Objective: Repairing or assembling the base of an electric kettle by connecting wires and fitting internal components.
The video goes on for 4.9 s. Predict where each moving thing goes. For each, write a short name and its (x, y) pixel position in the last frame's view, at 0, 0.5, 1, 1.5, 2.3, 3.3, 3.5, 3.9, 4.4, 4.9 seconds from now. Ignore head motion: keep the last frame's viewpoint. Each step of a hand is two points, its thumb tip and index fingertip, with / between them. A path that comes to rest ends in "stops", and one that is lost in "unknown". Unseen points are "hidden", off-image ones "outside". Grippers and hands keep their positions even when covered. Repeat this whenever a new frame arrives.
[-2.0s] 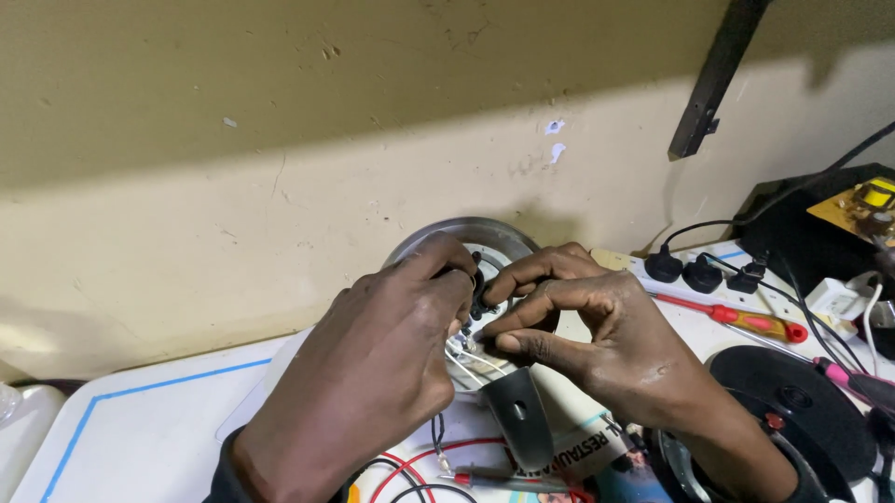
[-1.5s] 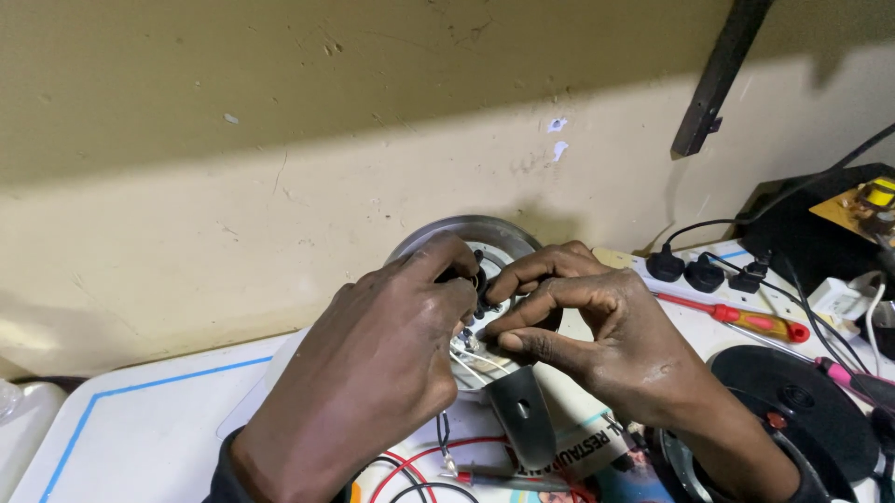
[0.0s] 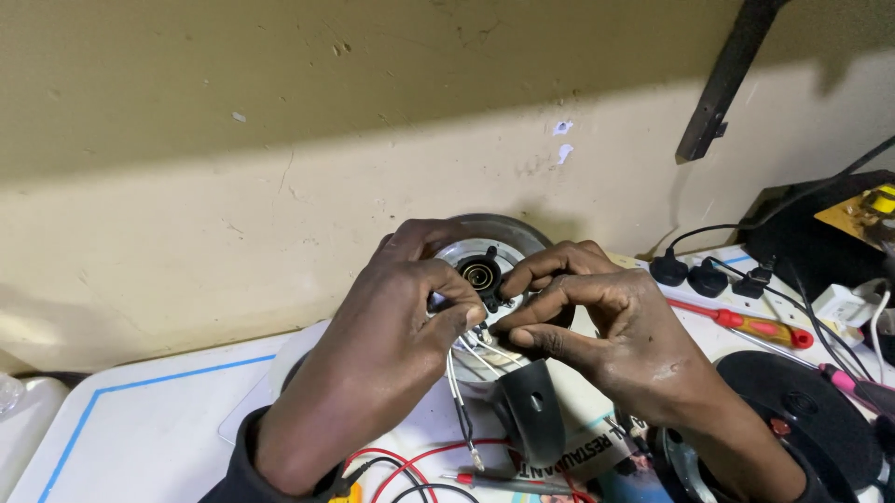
black round kettle connector: (478, 275) (477, 271) (477, 272) (491, 271) (483, 276) (490, 261) (487, 263) (486, 267) (495, 265) (498, 265)
white kettle wires: (471, 349) (469, 340) (472, 340) (490, 342) (481, 338) (485, 312) (486, 311) (489, 318) (497, 319) (491, 313)
left hand: (473, 311)/(482, 323) (470, 299)/(476, 308) (471, 303)/(479, 305) (489, 313)/(506, 314) (473, 345)/(500, 322) (477, 286)/(497, 285) (477, 289)/(477, 262) (485, 296)/(464, 270) (481, 305)/(480, 278) (498, 303)/(478, 274)
right hand: (509, 335)/(508, 332) (500, 327)/(488, 331) (501, 329)/(480, 322) (516, 328)/(503, 330) (506, 326)/(494, 331) (514, 313)/(497, 316) (508, 311)/(506, 307) (495, 313)/(488, 287) (506, 318)/(491, 301) (508, 304)/(520, 309)

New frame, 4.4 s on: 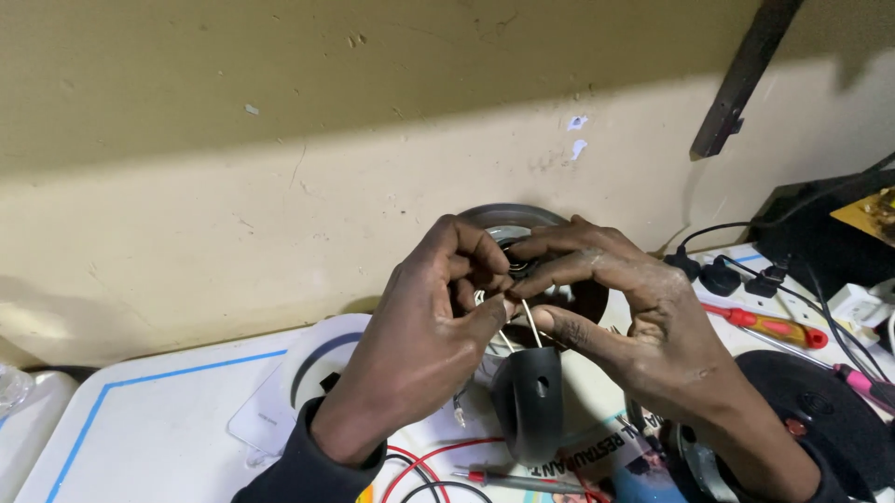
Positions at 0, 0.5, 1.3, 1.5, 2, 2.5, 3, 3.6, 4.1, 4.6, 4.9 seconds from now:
steel electric kettle with black handle: (520, 305) (520, 307) (523, 307) (522, 310) (516, 312) (522, 307) (530, 310) (543, 311) (557, 314) stops
black round kettle connector: (516, 261) (519, 261) (521, 258) (519, 255) (506, 253) (516, 256) (527, 257) (547, 256) (567, 262) stops
white kettle wires: (517, 316) (512, 310) (520, 293) (522, 298) (519, 309) (526, 296) (519, 305) (521, 306) (537, 311) stops
left hand: (500, 302)/(499, 274) (519, 300)/(499, 270) (509, 280)/(508, 276) (527, 293)/(535, 302) (521, 288)/(520, 297) (527, 302)/(526, 303) (511, 316)/(527, 311) (517, 305)/(532, 297) (533, 317)/(551, 292) (542, 316)/(556, 282) (545, 319)/(560, 275)
right hand: (529, 315)/(512, 298) (529, 300)/(540, 306) (533, 287)/(540, 303) (535, 284)/(537, 293) (529, 290)/(530, 272) (537, 284)/(542, 280) (536, 288)/(540, 282) (625, 328)/(548, 281) (602, 313)/(566, 299) (608, 338)/(573, 285) (614, 312)/(570, 286)

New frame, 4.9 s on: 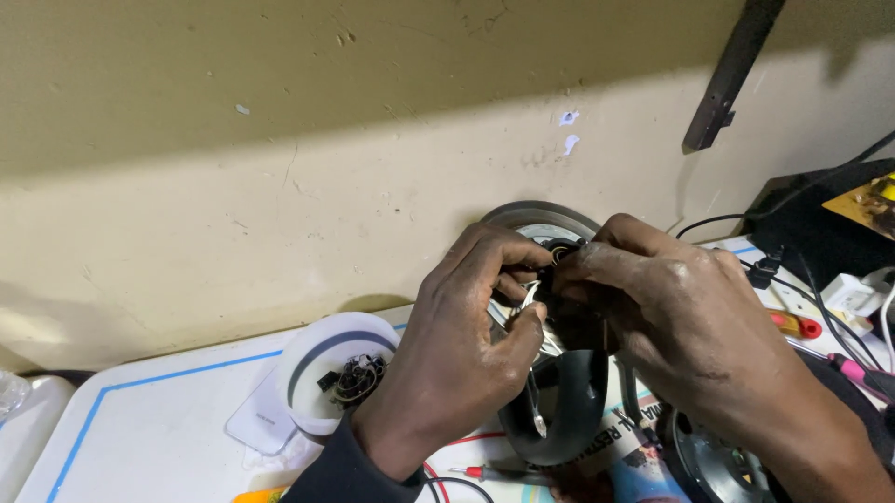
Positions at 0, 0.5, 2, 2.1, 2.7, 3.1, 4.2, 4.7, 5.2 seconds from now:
steel electric kettle with black handle: (551, 307) (551, 308) (557, 310) (558, 308) (559, 312) (569, 315) (565, 316) (562, 314) (556, 312)
black round kettle connector: (561, 254) (561, 255) (565, 259) (564, 259) (568, 260) (584, 267) (569, 278) (577, 268) (571, 267)
left hand: (536, 311)/(550, 267) (534, 310)/(549, 264) (530, 311)/(549, 247) (528, 311)/(548, 245) (537, 307)/(558, 244) (543, 320)/(570, 251) (538, 319)/(577, 253) (527, 315)/(554, 264) (531, 317)/(541, 285)
right hand: (605, 304)/(562, 279) (638, 331)/(566, 281) (598, 316)/(547, 286) (594, 315)/(544, 279) (601, 313)/(565, 291) (622, 329)/(566, 296) (617, 349)/(564, 322) (587, 322)/(559, 299) (605, 337)/(571, 299)

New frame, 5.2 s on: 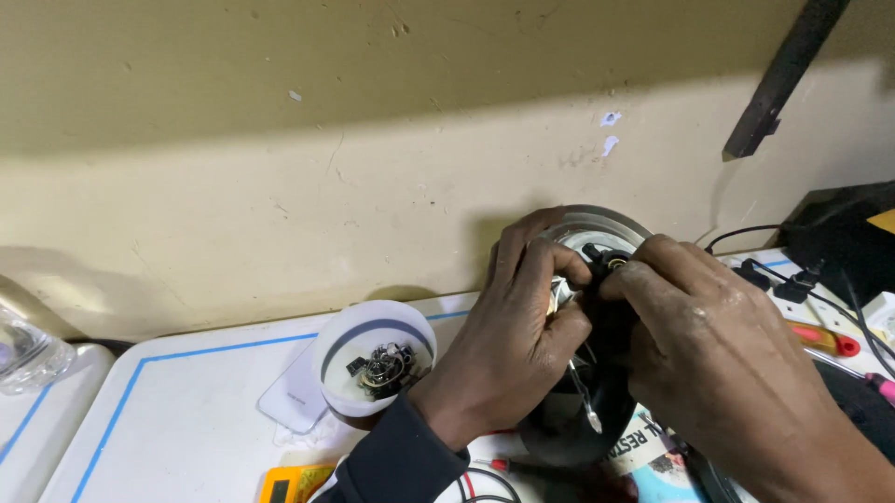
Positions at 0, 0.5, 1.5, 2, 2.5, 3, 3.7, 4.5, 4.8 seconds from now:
steel electric kettle with black handle: (593, 310) (588, 309) (581, 296) (568, 299) (569, 301) (573, 296) (576, 299) (560, 292) (537, 298)
black round kettle connector: (611, 267) (605, 267) (583, 253) (579, 256) (578, 262) (582, 256) (583, 259) (563, 247) (535, 252)
white kettle wires: (559, 298) (562, 311) (537, 296) (532, 302) (531, 307) (543, 302) (544, 307) (518, 291) (491, 306)
left hand: (570, 313)/(583, 282) (573, 341)/(572, 287) (562, 325)/(551, 272) (552, 316)/(551, 281) (549, 328)/(545, 289) (564, 330)/(552, 282) (560, 329)/(544, 287) (541, 312)/(526, 274) (527, 320)/(500, 291)
right hand: (640, 339)/(608, 299) (631, 339)/(591, 301) (596, 318)/(580, 280) (607, 304)/(586, 276) (601, 307)/(576, 293) (611, 309)/(585, 281) (607, 321)/(584, 287) (588, 299)/(558, 268) (567, 299)/(538, 283)

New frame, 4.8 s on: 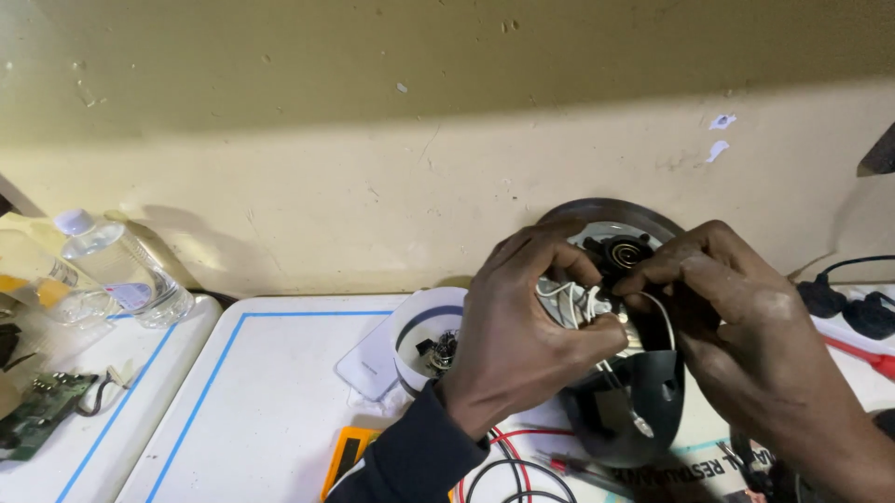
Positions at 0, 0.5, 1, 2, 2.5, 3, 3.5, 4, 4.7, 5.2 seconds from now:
steel electric kettle with black handle: (624, 302) (579, 321) (556, 331) (555, 326) (564, 320) stops
black round kettle connector: (626, 254) (584, 274) (550, 282) (553, 282) (570, 277) stops
white kettle wires: (573, 305) (530, 331) (514, 335) (521, 337) (542, 335) (553, 338) (544, 334) (550, 338) (539, 331) (531, 326)
left hand: (612, 323)/(587, 291) (560, 354)/(547, 318) (520, 358)/(525, 303) (533, 351)/(551, 328) (531, 336)/(541, 300) (543, 327)/(547, 307) (523, 329)/(542, 307) (544, 311)/(536, 317) (517, 328)/(535, 307) (502, 317)/(535, 304)
right hand: (655, 307)/(624, 287) (593, 330)/(580, 321) (591, 335)/(560, 287) (585, 350)/(562, 338) (612, 329)/(594, 324) stops

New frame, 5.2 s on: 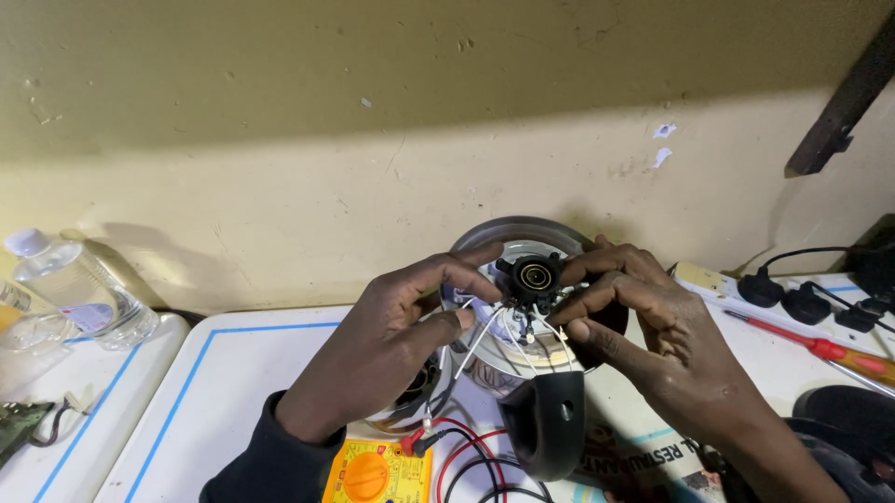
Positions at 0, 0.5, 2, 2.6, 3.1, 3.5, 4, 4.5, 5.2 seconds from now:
white kettle wires: (496, 324) (504, 326) (496, 325) (495, 329) (489, 326) (486, 326) (545, 332) (542, 329) (560, 317)
left hand: (469, 317)/(499, 304) (491, 326)/(502, 308) (489, 312)/(517, 258) (467, 313)/(502, 273) (441, 308)/(471, 276) (455, 317)/(464, 318) (553, 301)/(555, 295) (537, 296)/(561, 284) (569, 322)/(567, 319)
right hand: (571, 322)/(556, 325) (569, 323)/(555, 327) (571, 327)/(557, 323) (568, 327)/(556, 325) (568, 327)/(555, 323) (565, 329)/(553, 327) (581, 317)/(570, 266) (556, 350)/(568, 335) (566, 334)/(574, 316)

